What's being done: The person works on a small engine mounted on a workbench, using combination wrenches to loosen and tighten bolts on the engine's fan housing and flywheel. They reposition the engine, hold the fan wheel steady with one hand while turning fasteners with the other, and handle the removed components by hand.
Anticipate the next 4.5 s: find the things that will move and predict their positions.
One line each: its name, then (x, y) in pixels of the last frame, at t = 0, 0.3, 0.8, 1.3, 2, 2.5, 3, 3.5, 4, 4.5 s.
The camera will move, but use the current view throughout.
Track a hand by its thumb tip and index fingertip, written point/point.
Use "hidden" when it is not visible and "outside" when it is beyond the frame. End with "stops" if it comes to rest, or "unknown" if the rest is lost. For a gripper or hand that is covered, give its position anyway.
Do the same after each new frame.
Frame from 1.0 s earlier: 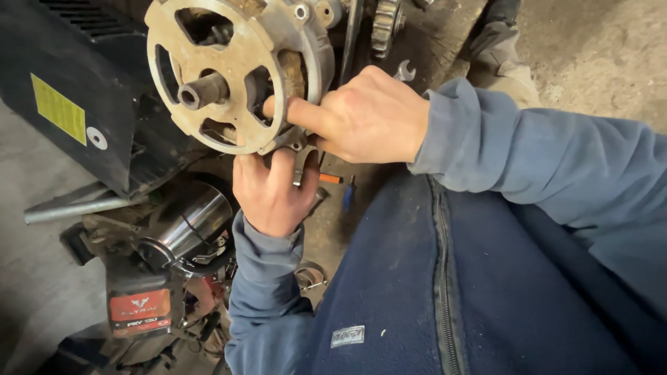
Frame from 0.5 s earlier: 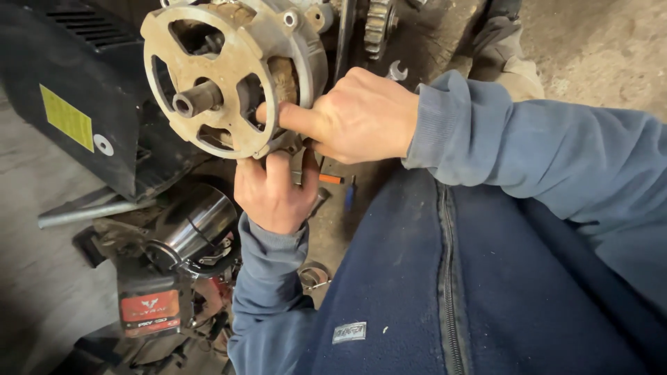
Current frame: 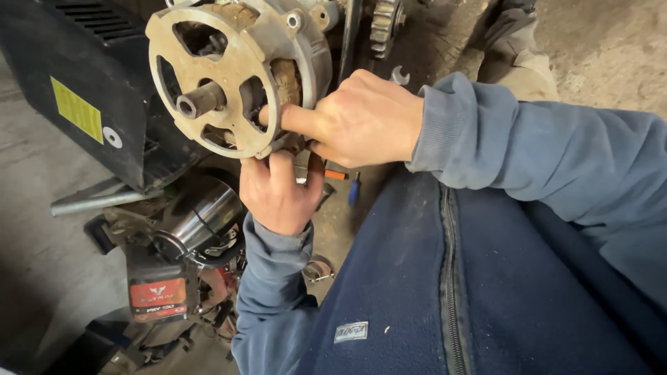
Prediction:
small engine with round metal fan wheel: (245, 77) (245, 77) (245, 77) (245, 77) (245, 77) (307, 53) (309, 68) (303, 128) (307, 120) (322, 134)
small steel socket wrench: hidden hidden hidden hidden (364, 123) hidden hidden hidden hidden (547, 98)
left hand: (311, 150)/(288, 143) (304, 156)/(289, 152) (303, 156)/(289, 150) (298, 160)/(286, 151) (251, 178)/(240, 174) (210, 67)/(204, 51) unknown
right hand: (321, 145)/(282, 117) (318, 139)/(265, 101) (318, 138)/(269, 101) (318, 143)/(266, 105) (347, 139)/(302, 113) (331, 128)/(331, 59) (351, 133)/(333, 96) (362, 132)/(308, 97) (378, 95)/(314, 64) (508, 126)/(486, 111)

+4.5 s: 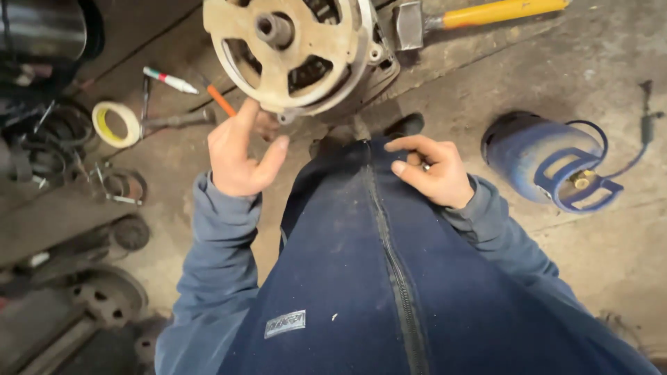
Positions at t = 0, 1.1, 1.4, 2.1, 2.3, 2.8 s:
small steel socket wrench: (425, 165) hidden hidden (348, 191) (307, 189) (363, 221)
left hand: (282, 138)/(259, 93) (275, 117)/(272, 63) (279, 122)/(273, 69) (273, 149)/(266, 124) (310, 194)/(325, 172) (340, 231)/(332, 237)
right hand: (397, 166)/(393, 148) (313, 123)/(311, 73) (307, 126)/(303, 76) (323, 177)/(325, 149) (303, 252)/(292, 218) (360, 228)/(361, 208)

